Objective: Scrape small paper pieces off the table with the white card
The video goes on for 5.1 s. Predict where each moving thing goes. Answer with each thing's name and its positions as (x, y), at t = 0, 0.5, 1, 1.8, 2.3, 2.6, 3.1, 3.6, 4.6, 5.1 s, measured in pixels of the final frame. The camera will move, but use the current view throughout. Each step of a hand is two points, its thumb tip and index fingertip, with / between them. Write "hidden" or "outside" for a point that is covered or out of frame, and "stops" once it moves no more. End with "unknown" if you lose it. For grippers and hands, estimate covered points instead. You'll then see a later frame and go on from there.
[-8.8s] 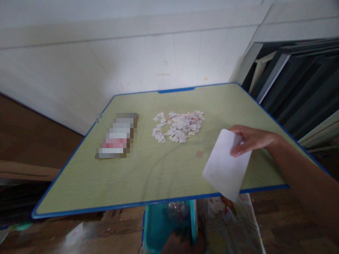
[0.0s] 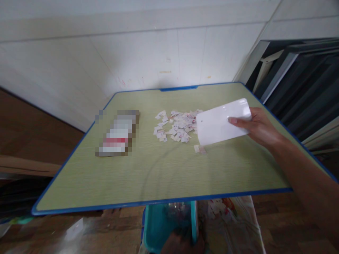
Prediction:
white plastic card: (224, 122) (225, 122) (224, 123) (224, 121) (224, 124) (225, 121) (226, 119) (232, 134) (231, 138) (229, 147)
small white paper scrap: (197, 149) (197, 148) (197, 149) (200, 144) (199, 146) (201, 145) (206, 145) (216, 167) (221, 179) (226, 185)
left hand: (195, 238)/(202, 233) (195, 239)/(202, 232) (192, 242)/(202, 233) stops
right hand: (231, 122)/(228, 119) (232, 120)/(229, 118) (230, 122)/(228, 121) (232, 122)/(231, 119) (233, 123)/(231, 120) (234, 121)/(233, 119) (234, 120)/(231, 118) (239, 130)/(235, 130) (238, 133)/(233, 130) (237, 141)/(232, 140)

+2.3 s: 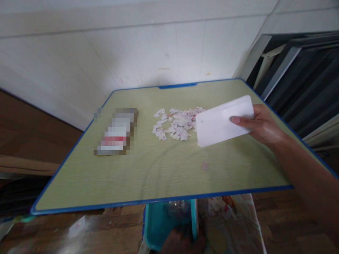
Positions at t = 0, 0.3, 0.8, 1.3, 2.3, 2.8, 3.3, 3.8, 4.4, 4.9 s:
white plastic card: (225, 121) (225, 118) (227, 116) (233, 131) (232, 135) (229, 144) (229, 147) (229, 149) (231, 153) (231, 149)
small white paper scrap: (199, 144) (201, 143) (206, 143) (216, 165) (221, 177) (226, 183) (229, 186) (230, 188) (234, 193) hidden
right hand: (233, 121)/(231, 117) (235, 119)/(233, 116) (235, 117)/(232, 115) (239, 127)/(235, 127) (239, 130)/(233, 128) (238, 139)/(233, 138) (237, 141)/(231, 140) (239, 141)/(232, 140) stops

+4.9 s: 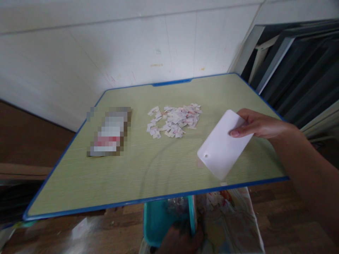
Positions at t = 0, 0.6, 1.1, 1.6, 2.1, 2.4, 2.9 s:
white plastic card: (225, 144) (226, 140) (210, 122) (208, 125) (219, 123) (215, 125) (220, 115)
right hand: (232, 136)/(228, 136) (233, 132)/(227, 131) (218, 120)/(212, 119) (217, 122)/(211, 121) (224, 119)/(220, 119) (221, 121)/(217, 122) (224, 113)/(220, 112)

